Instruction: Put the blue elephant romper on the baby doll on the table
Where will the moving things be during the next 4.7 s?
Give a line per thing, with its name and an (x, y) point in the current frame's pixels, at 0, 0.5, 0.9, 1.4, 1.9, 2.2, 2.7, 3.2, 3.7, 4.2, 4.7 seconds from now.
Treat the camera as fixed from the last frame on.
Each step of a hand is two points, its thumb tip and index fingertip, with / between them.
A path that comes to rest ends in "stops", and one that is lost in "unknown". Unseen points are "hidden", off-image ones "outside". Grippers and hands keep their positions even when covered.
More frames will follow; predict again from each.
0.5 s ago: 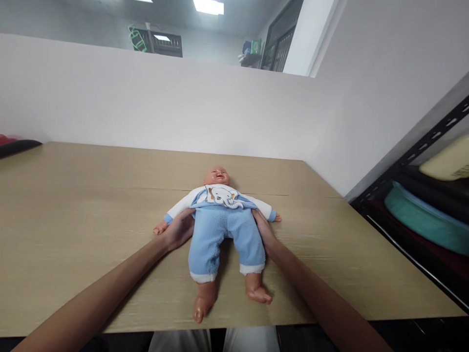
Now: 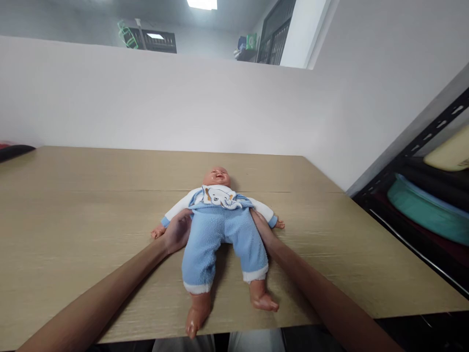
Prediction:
baby doll in white shirt: (221, 207) (222, 208) (221, 204) (221, 204) (224, 207) (218, 206) (210, 211) (212, 211) (214, 212) (213, 207) (220, 201)
blue elephant romper: (224, 228) (224, 228) (224, 230) (224, 234) (219, 235) (216, 236) (214, 236) (216, 236) (218, 234) (218, 227) (222, 225)
left hand: (198, 212)/(202, 212) (199, 211)/(198, 206) (197, 208)/(199, 203) (199, 210)/(198, 208) (199, 215)/(199, 212) (192, 209)/(192, 208) (184, 201)/(183, 200) (185, 194)/(174, 196) (193, 204)/(181, 206) (190, 201)/(181, 201) (180, 210)/(177, 202)

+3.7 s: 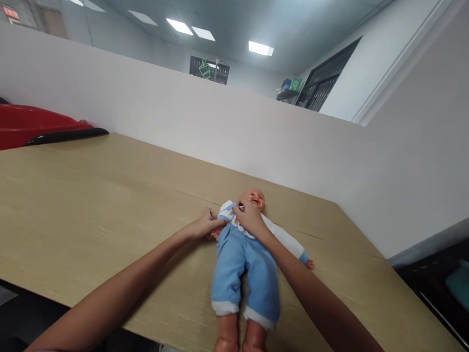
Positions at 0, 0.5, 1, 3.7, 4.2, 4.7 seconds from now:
baby doll in white shirt: (245, 235) (245, 230) (252, 226) hidden hidden (248, 229)
blue elephant romper: (245, 259) (244, 251) (245, 250) (241, 252) (239, 254) (245, 257)
left hand: (229, 221)/(216, 219) (229, 218)/(218, 214) (219, 223)/(216, 215) unknown
right hand: (236, 207)/(234, 210) (229, 204)/(231, 205) (243, 200)/(244, 200) (275, 257)/(270, 252) (276, 257)/(271, 252) (288, 244)/(286, 242)

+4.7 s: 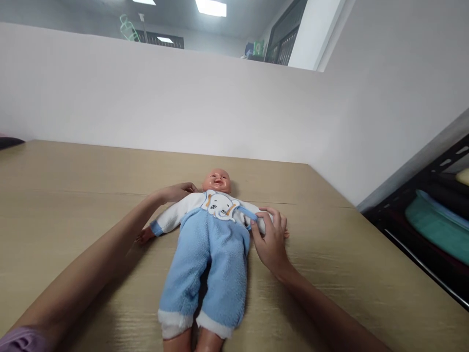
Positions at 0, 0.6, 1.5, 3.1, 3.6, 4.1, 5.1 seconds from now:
blue elephant romper: (211, 248) (209, 251) (211, 253) (220, 252) (220, 247) (217, 250) (216, 242)
left hand: (198, 199)/(199, 197) (245, 216)/(243, 216) (250, 219)/(250, 218) (245, 200)/(242, 197) (233, 191)/(237, 190) (236, 196)/(239, 195) (225, 182)/(219, 183)
right hand: (254, 222)/(253, 219) (271, 234)/(265, 215) (245, 225)/(244, 215) unknown

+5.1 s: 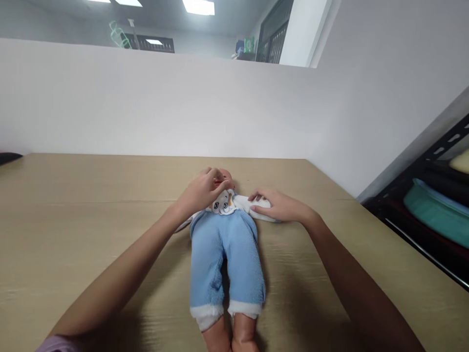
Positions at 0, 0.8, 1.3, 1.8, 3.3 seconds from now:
baby doll in white shirt: (224, 215) (228, 217) (229, 215) (212, 211) (183, 209)
blue elephant romper: (225, 242) (234, 245) (236, 242) (210, 259) (167, 263)
left hand: (229, 184)/(223, 185) (202, 222)/(199, 227) (197, 223)/(198, 215) (235, 178)/(233, 172) (191, 202)/(189, 197)
right hand: (253, 209)/(249, 203) (257, 216)/(259, 214) (272, 216)/(269, 203) (246, 187)/(247, 170) (196, 217)/(198, 208)

